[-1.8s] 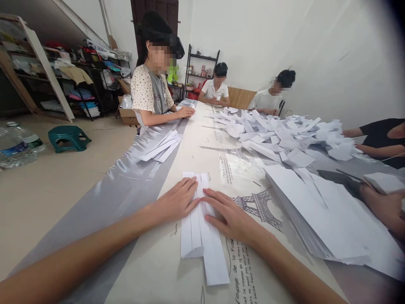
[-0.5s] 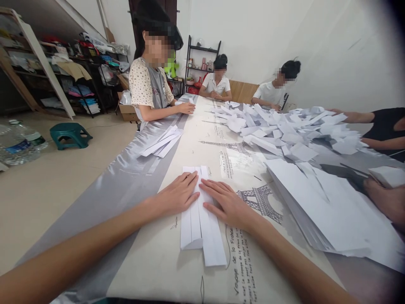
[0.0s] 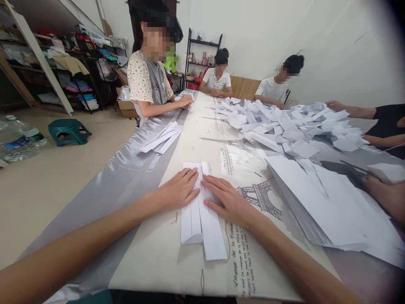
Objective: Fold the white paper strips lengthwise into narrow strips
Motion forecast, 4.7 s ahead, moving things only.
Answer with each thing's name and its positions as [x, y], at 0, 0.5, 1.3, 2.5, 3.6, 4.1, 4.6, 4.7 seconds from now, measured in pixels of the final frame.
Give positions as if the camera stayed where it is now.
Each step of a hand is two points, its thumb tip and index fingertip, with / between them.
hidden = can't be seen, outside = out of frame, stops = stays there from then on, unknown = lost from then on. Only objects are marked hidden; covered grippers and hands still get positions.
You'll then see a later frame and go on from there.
folded white paper strip: [210, 213] [202, 201] [202, 196] [199, 193] stops
left hand: [200, 190]/[201, 175] [194, 185]/[195, 170] [195, 183]/[196, 180] stops
right hand: [206, 202]/[199, 184] [205, 256]/[201, 237] [204, 240]/[202, 242] [199, 227]/[201, 233] [197, 222]/[204, 224] [206, 229]/[200, 229] [209, 224]/[209, 230] [210, 223]/[209, 230]

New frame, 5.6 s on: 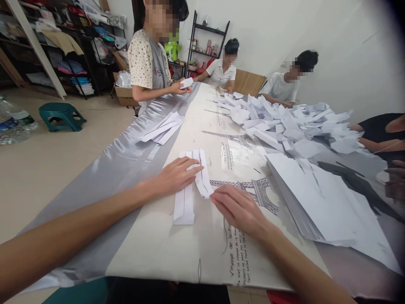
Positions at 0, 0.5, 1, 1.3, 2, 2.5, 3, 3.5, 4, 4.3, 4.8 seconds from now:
folded white paper strip: [202, 174] [207, 170] [206, 172] [205, 172] [204, 172] [207, 174] [213, 175] [220, 178] [220, 175] [218, 170] [204, 188]
left hand: [195, 175]/[203, 169] [206, 191]/[208, 194] [205, 194]/[206, 196] [205, 197]/[205, 201] [203, 193]/[203, 196] [204, 195]/[203, 201] [200, 189]/[202, 195] [200, 184]/[202, 189] [208, 201]/[207, 203] [210, 187]/[205, 182] [203, 164]/[190, 175]
right hand: [216, 200]/[211, 203] [220, 195]/[216, 196] [221, 194]/[217, 200] [218, 197]/[216, 201] [222, 196]/[218, 203] [222, 196]/[218, 204] [225, 192]/[219, 199] [222, 194]/[219, 199] [219, 181]/[214, 186] [219, 184]/[211, 186] [210, 201]/[203, 206]

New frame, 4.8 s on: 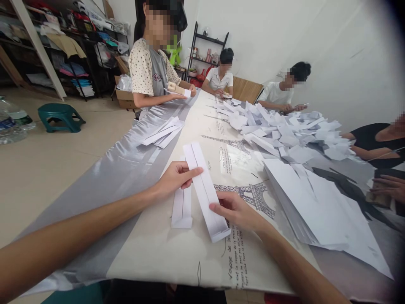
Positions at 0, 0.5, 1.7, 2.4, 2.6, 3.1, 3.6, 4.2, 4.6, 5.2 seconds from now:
folded white paper strip: [205, 191] [193, 168] [210, 147] [216, 147] [219, 149] [214, 154] [212, 154] [211, 158] [212, 160] [209, 168]
left hand: [204, 168]/[191, 179] [187, 153]/[179, 163] [214, 190]/[206, 197] [210, 187]/[200, 197] [210, 188]/[198, 198] [210, 189]/[197, 197] [210, 190]/[197, 197] stops
right hand: [210, 204]/[203, 209] [217, 195]/[221, 206] [218, 183]/[220, 193] [213, 193]/[218, 200] [215, 191]/[219, 202] [218, 187]/[220, 200] [218, 187]/[221, 202] [217, 187]/[219, 199] [218, 186]/[217, 198] [214, 188]/[213, 199]

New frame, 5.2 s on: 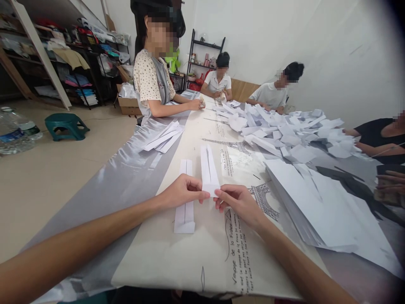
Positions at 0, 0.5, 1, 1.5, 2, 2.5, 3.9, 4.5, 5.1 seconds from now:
folded white paper strip: [209, 171] [212, 171] [212, 165] [213, 162] [199, 160] [185, 163] [197, 170] [147, 113] [149, 127]
left hand: [211, 196]/[201, 202] [212, 195]/[204, 201] [214, 194]/[205, 200] [214, 196]/[207, 202] [212, 193]/[203, 200] [212, 192]/[211, 196] [171, 152]/[166, 161] [135, 125]/[136, 133] unknown
right hand: [216, 191]/[215, 202] [216, 192]/[215, 203] [217, 191]/[218, 204] [215, 194]/[216, 206] [216, 194]/[217, 206] [215, 196]/[216, 209] [233, 183]/[237, 196] stops

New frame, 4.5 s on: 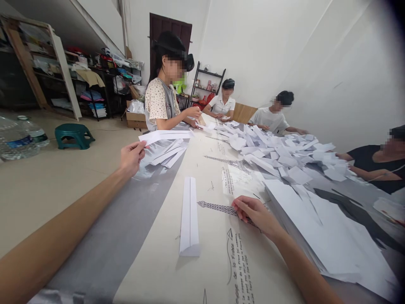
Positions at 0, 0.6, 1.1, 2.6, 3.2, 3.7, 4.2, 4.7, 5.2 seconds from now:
folded white paper strip: [165, 136] [163, 146] [161, 151] stops
wide white paper strip: hidden hidden hidden [289, 195] [243, 176] [215, 216] [217, 217] [220, 214] [220, 215]
right hand: [235, 199]/[236, 212] [234, 201]/[236, 214] [250, 194]/[250, 196] [284, 197]/[278, 195] [248, 177]/[247, 165] [216, 194]/[211, 185] [216, 195]/[218, 186] [217, 201]/[216, 181] [219, 204]/[215, 184]

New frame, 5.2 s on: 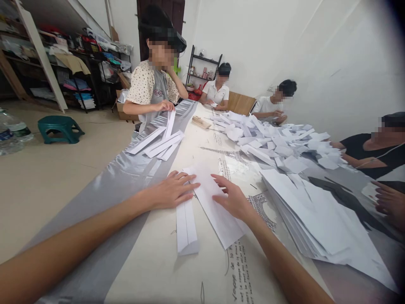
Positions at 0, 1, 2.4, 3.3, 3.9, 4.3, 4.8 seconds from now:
wide white paper strip: [216, 207] [208, 206] [204, 206] [205, 206] [210, 206] [211, 207] [214, 210]
left hand: [193, 196]/[203, 186] [189, 185]/[195, 179] [188, 188]/[194, 179] [188, 186]/[192, 181] [189, 187]/[193, 186] [191, 191]/[201, 188] [194, 188]/[198, 183]
right hand: [215, 196]/[211, 176] [200, 207]/[194, 192] [198, 204]/[190, 191] [202, 203]/[192, 195] [205, 197]/[196, 202] [203, 197]/[198, 206] [203, 195]/[201, 205]

